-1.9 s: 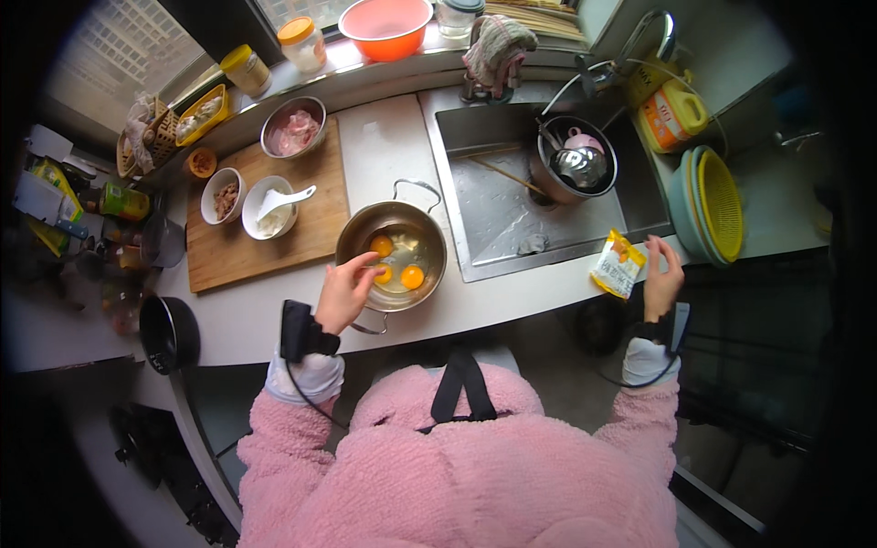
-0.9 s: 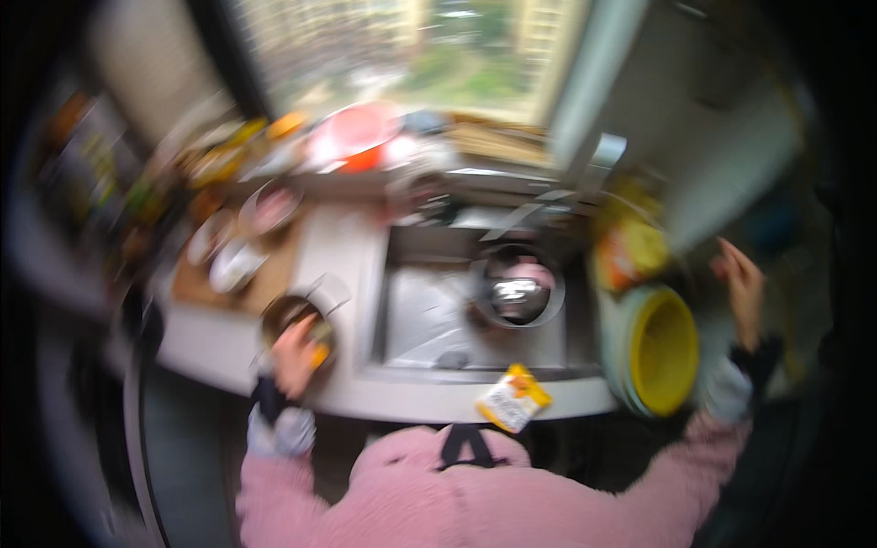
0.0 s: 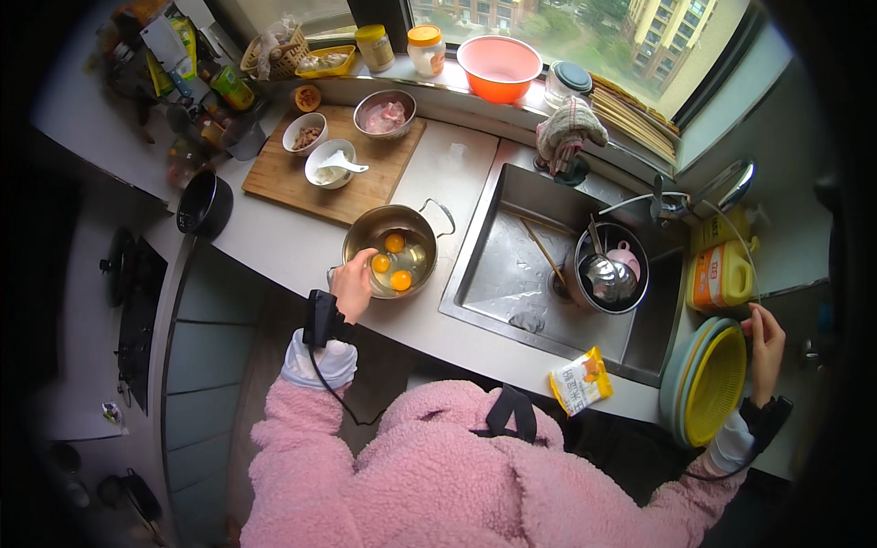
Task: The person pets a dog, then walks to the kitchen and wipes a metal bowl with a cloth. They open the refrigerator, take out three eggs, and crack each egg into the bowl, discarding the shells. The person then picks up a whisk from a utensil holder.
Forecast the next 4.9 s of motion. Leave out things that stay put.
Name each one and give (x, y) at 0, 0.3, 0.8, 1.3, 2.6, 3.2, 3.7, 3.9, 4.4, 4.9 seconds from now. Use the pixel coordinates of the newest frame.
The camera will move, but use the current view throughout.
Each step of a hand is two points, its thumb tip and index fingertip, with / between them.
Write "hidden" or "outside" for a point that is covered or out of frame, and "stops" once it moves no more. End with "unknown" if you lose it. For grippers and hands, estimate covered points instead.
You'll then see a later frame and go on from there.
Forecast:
left hand: (369, 267)/(374, 249) (360, 265)/(352, 276) (360, 249)/(356, 249) (388, 279)/(376, 254) (519, 317)/(519, 301) unknown
right hand: (756, 313)/(750, 305) (736, 308)/(730, 302) (703, 334)/(691, 341) (744, 349)/(747, 335) unknown

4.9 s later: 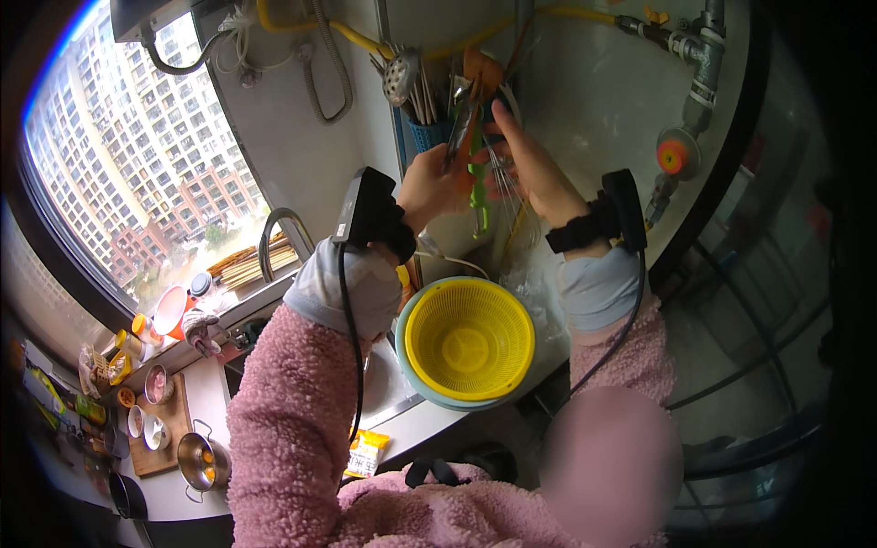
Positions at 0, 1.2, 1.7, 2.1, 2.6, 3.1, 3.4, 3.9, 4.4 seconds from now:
metal wire whisk: (502, 162) hidden (521, 183) (534, 183) (547, 189) (549, 199) (543, 201) (530, 201) (539, 207)
steel ladle: (456, 144) (462, 143) (427, 153) (451, 148) (443, 146) (460, 173) (461, 180) (458, 197) (457, 195)
orange basting brush: (467, 144) (475, 159) (444, 160) (471, 149) (476, 160) stops
left hand: (467, 158)/(472, 158) (466, 137)/(478, 145) (437, 144)/(456, 149) (459, 139)/(479, 148) (455, 145)/(466, 143) (465, 150)/(485, 162) (467, 160)/(486, 171) (460, 139)/(486, 149) (462, 140)/(486, 150)
right hand: (492, 115)/(479, 134) (485, 110)/(472, 115) (487, 110)/(482, 107) (519, 101)/(516, 82) (530, 119)/(525, 101) (542, 123)/(525, 113) (547, 125)/(527, 119) (549, 123)/(530, 116) (558, 126)/(540, 122)

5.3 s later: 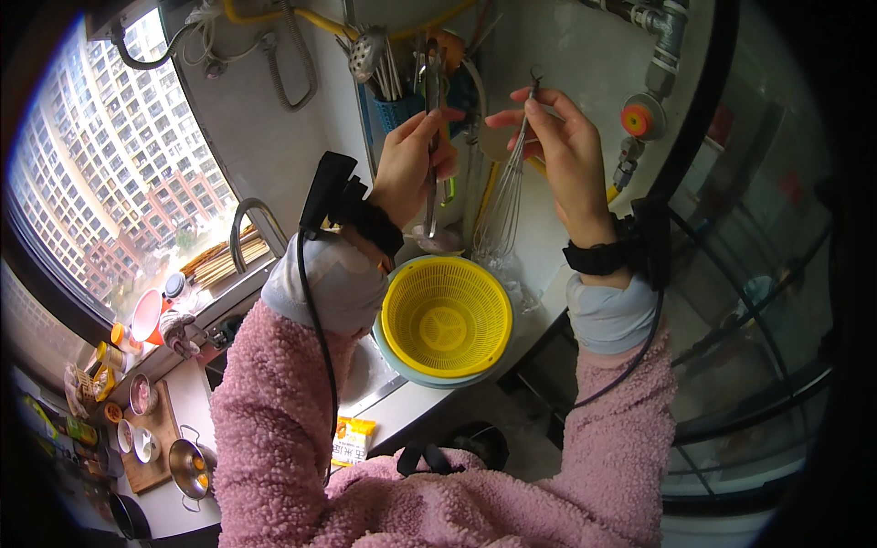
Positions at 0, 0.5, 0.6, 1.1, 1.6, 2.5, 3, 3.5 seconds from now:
metal wire whisk: (513, 173) (512, 177) (510, 185) (352, 295) (251, 385) (278, 364) (287, 334) (291, 332)
chrome faucet handle: hidden hidden hidden hidden (256, 283) (256, 283) (276, 279) (275, 283)
left hand: (435, 111)/(460, 117) (439, 116)/(462, 121) (433, 125)/(452, 127) (322, 312)/(355, 333) (218, 392)/(246, 405) (252, 363)/(268, 363) (285, 284)/(282, 269) (278, 309)/(275, 302)
right hand: (530, 101)/(511, 98) (529, 104)/(511, 102) (529, 106)/(513, 106) (370, 243)/(373, 245) (267, 352)/(276, 358) (290, 359)/(298, 371) (318, 327)/(324, 343) (308, 327)/(314, 341)

